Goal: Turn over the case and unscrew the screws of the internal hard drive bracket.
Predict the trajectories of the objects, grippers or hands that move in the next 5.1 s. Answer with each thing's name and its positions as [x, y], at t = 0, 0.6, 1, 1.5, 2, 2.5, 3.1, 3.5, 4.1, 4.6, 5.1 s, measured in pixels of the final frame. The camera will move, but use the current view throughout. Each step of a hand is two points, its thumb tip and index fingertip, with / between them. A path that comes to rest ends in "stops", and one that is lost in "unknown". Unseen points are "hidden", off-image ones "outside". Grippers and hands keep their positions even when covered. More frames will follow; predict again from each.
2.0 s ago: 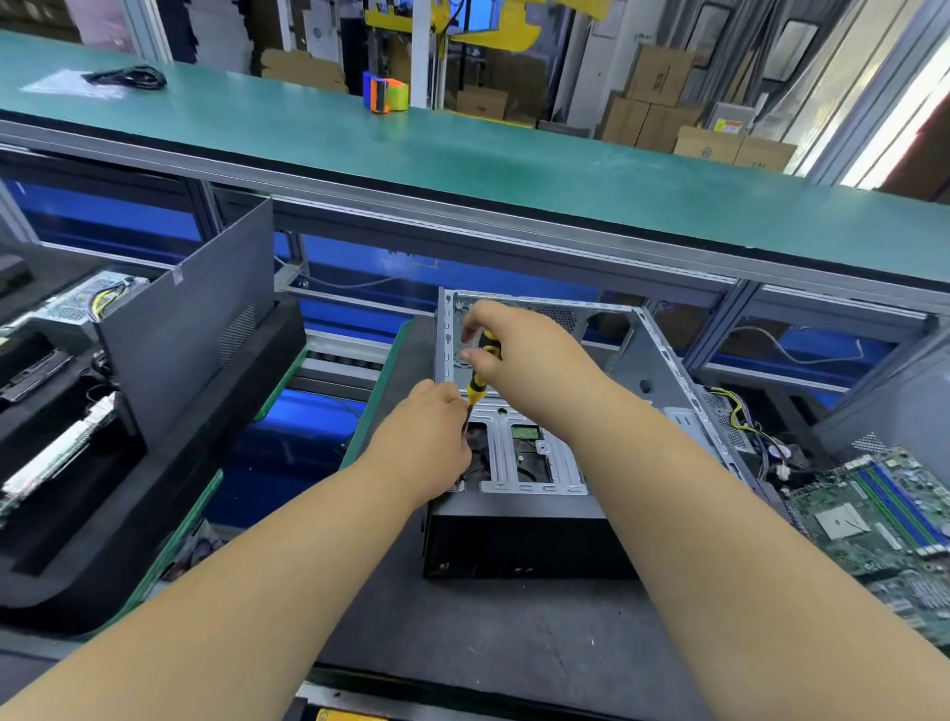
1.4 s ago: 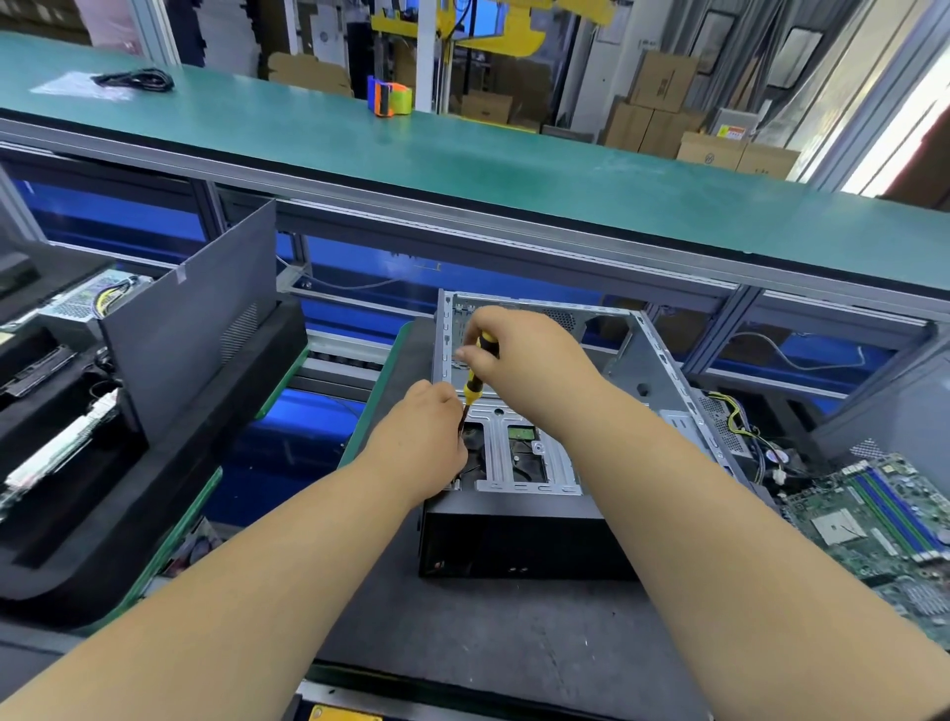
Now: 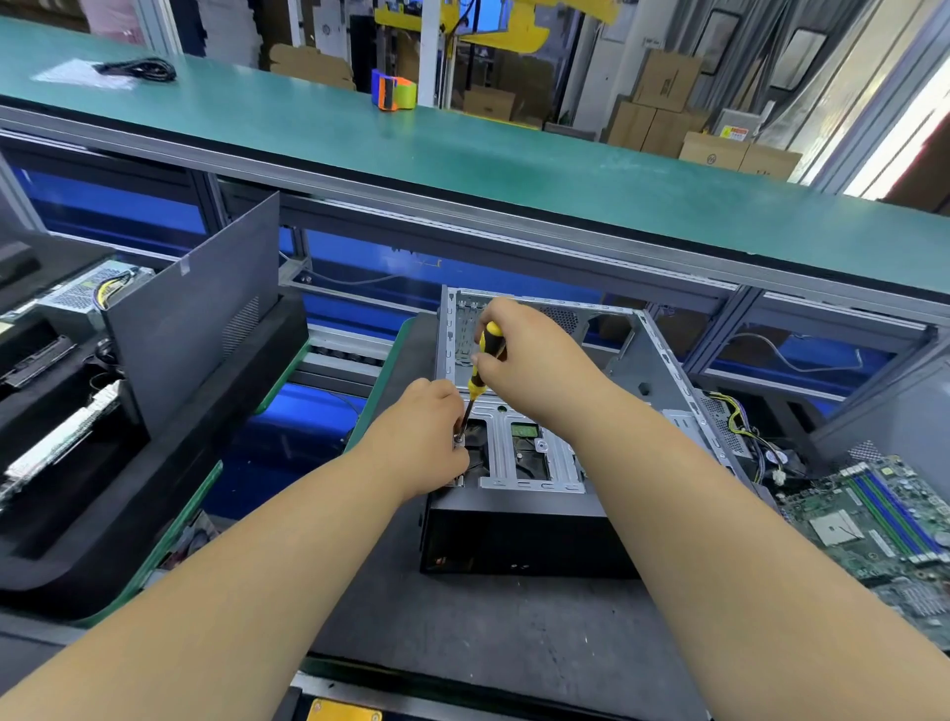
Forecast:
yellow and black screwdriver: [478, 381] [479, 381] [482, 381] [479, 380] [481, 376] [480, 378] [481, 377] [488, 381] [501, 376] [494, 374] [502, 370]
left hand: [466, 442]/[457, 423] [467, 435]/[459, 423] [465, 434]/[459, 423] [460, 433]/[459, 417] [461, 432]/[458, 425] [460, 435]/[459, 424] [461, 431]/[455, 433] [455, 418]/[457, 411] [466, 426]/[461, 419] [474, 442]/[460, 412] [472, 441]/[468, 431]
right hand: [475, 350]/[479, 336] [478, 344]/[481, 334] [460, 336]/[492, 349] [452, 342]/[486, 350] [485, 343]/[479, 327] [481, 347]/[488, 319] [477, 345]/[480, 326] [473, 342]/[488, 331] [492, 342]/[518, 324] [488, 351]/[496, 325] [492, 344]/[490, 326]

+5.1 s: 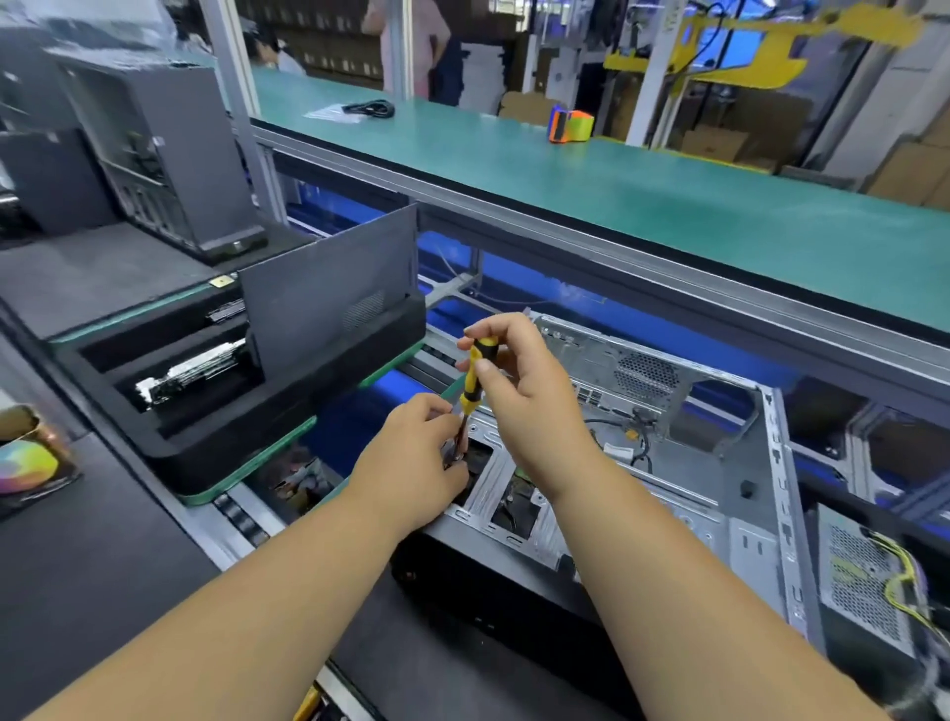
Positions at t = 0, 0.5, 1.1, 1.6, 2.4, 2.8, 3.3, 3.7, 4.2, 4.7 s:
left hand: [463, 464]/[460, 451] [457, 452]/[459, 436] [465, 445]/[466, 421] [464, 466]/[449, 401] [466, 455]/[446, 411] [466, 458]/[447, 419] [466, 458]/[447, 423] [467, 459]/[448, 425] [466, 459]/[447, 427] [469, 463]/[461, 396]
right hand: [473, 360]/[464, 338] [488, 355]/[472, 326] [493, 351]/[505, 330] [471, 369]/[482, 326] [456, 372]/[454, 334] [458, 362]/[460, 321] [451, 361]/[460, 324] [478, 361]/[458, 326] [466, 358]/[456, 339] [462, 363]/[457, 328]

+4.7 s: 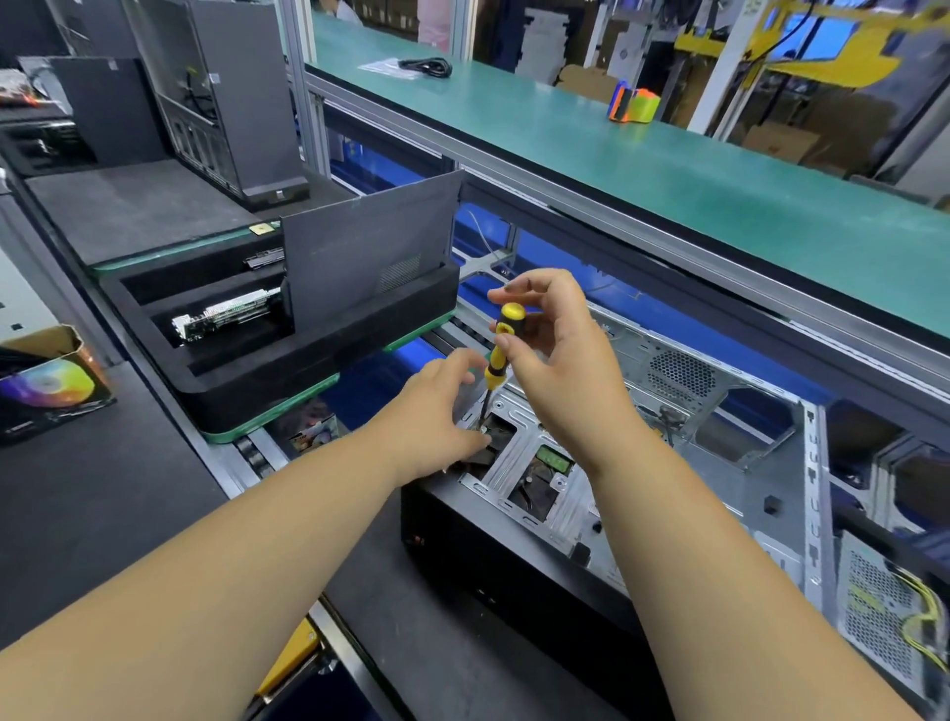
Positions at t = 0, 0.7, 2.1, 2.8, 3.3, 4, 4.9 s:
yellow and black screwdriver: [496, 366] [513, 362] [527, 362] [560, 358] [639, 397] outside outside
left hand: [493, 439]/[493, 371] [487, 430]/[472, 409] [493, 426]/[490, 400] [493, 422]/[492, 414] [537, 390]/[539, 395] [898, 645]/[906, 627] outside
right hand: [502, 336]/[503, 298] [520, 336]/[529, 300] [543, 342]/[554, 314] [586, 335]/[602, 310] [659, 360]/[667, 314] outside outside

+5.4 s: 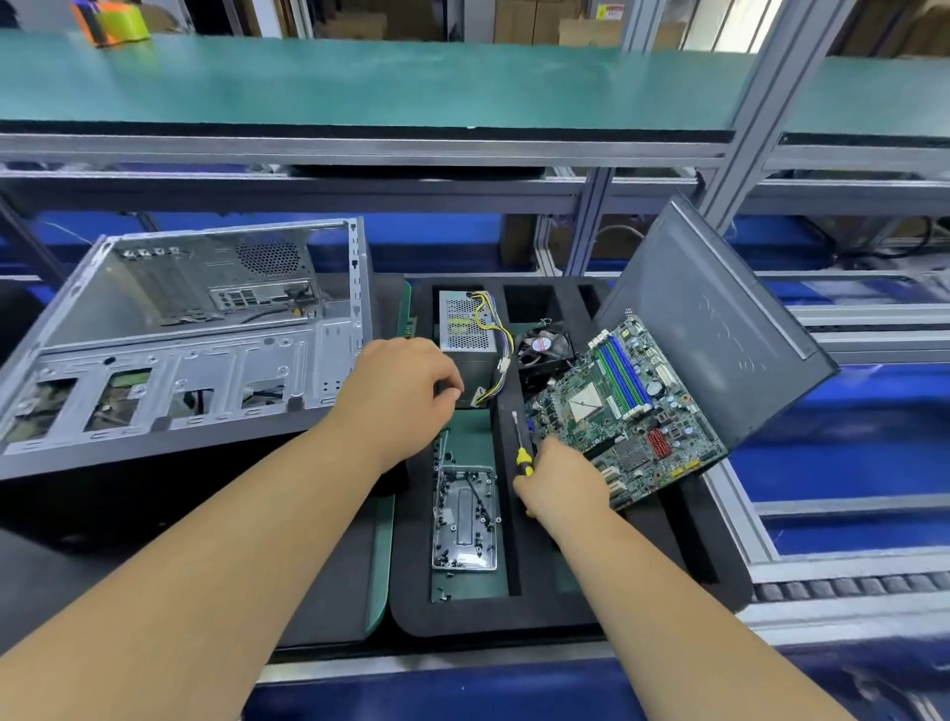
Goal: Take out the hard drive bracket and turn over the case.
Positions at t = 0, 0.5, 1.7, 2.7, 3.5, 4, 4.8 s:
hard drive with green circuit board: [82, 404] [82, 404] [79, 403] [99, 394] [129, 304] [127, 220] [339, 241]
left hand: [453, 382]/[463, 390] [417, 385]/[428, 385] [73, 394]/[119, 330] [99, 314]/[123, 301] [121, 267]/[119, 236] [181, 278]/[103, 167] [342, 296]/[315, 183]
right hand: [520, 472]/[543, 466] [523, 431]/[546, 433] [108, 397]/[138, 329] [140, 329]/[160, 340] [198, 286]/[187, 295] [218, 216]/[204, 223] [405, 227]/[418, 236]

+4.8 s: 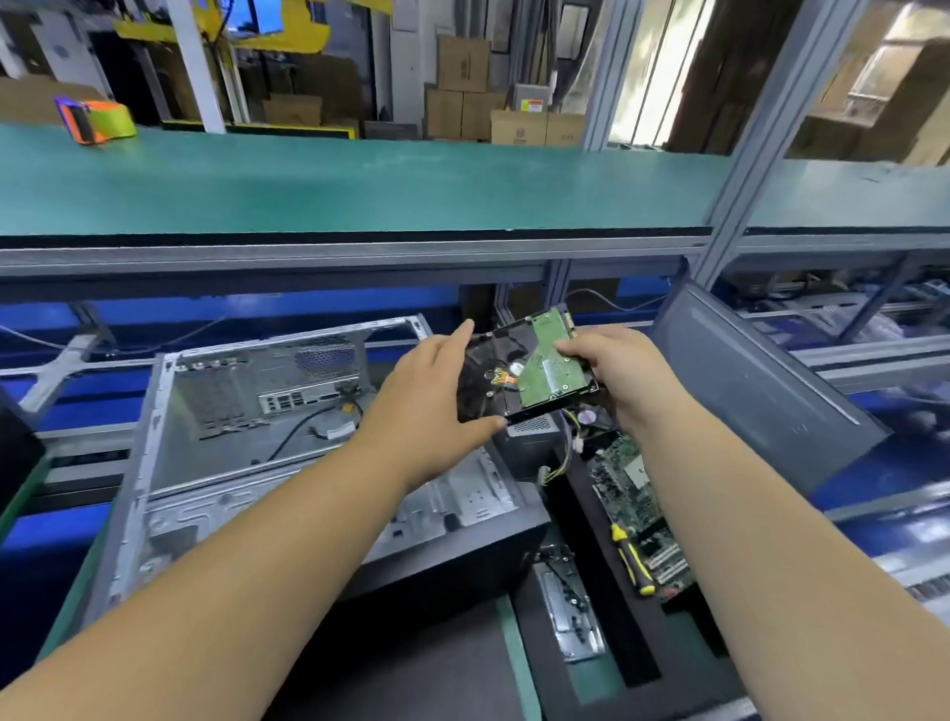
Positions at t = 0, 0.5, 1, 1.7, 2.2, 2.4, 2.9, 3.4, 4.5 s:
open computer case: [312, 498] [312, 498] [312, 498] [312, 498] [312, 498] [312, 498] [317, 475] [272, 307] [278, 352]
hard drive with green circuit board: [522, 370] [596, 433] [557, 484] [558, 508] hidden hidden hidden hidden hidden
left hand: [506, 414]/[467, 312] [509, 422]/[536, 388] [477, 446]/[496, 407] [449, 462]/[468, 419] [267, 439]/[249, 391] [187, 444]/[128, 405] [156, 466]/[149, 466] [115, 358]/[91, 303] [141, 433]/[121, 417]
right hand: [553, 346]/[553, 350] [600, 411]/[618, 421] [551, 470]/[567, 464] [552, 434]/[569, 441] [437, 402]/[462, 405] [428, 402]/[458, 412] [463, 411]/[467, 414] [421, 349]/[413, 329] [402, 398]/[416, 376]

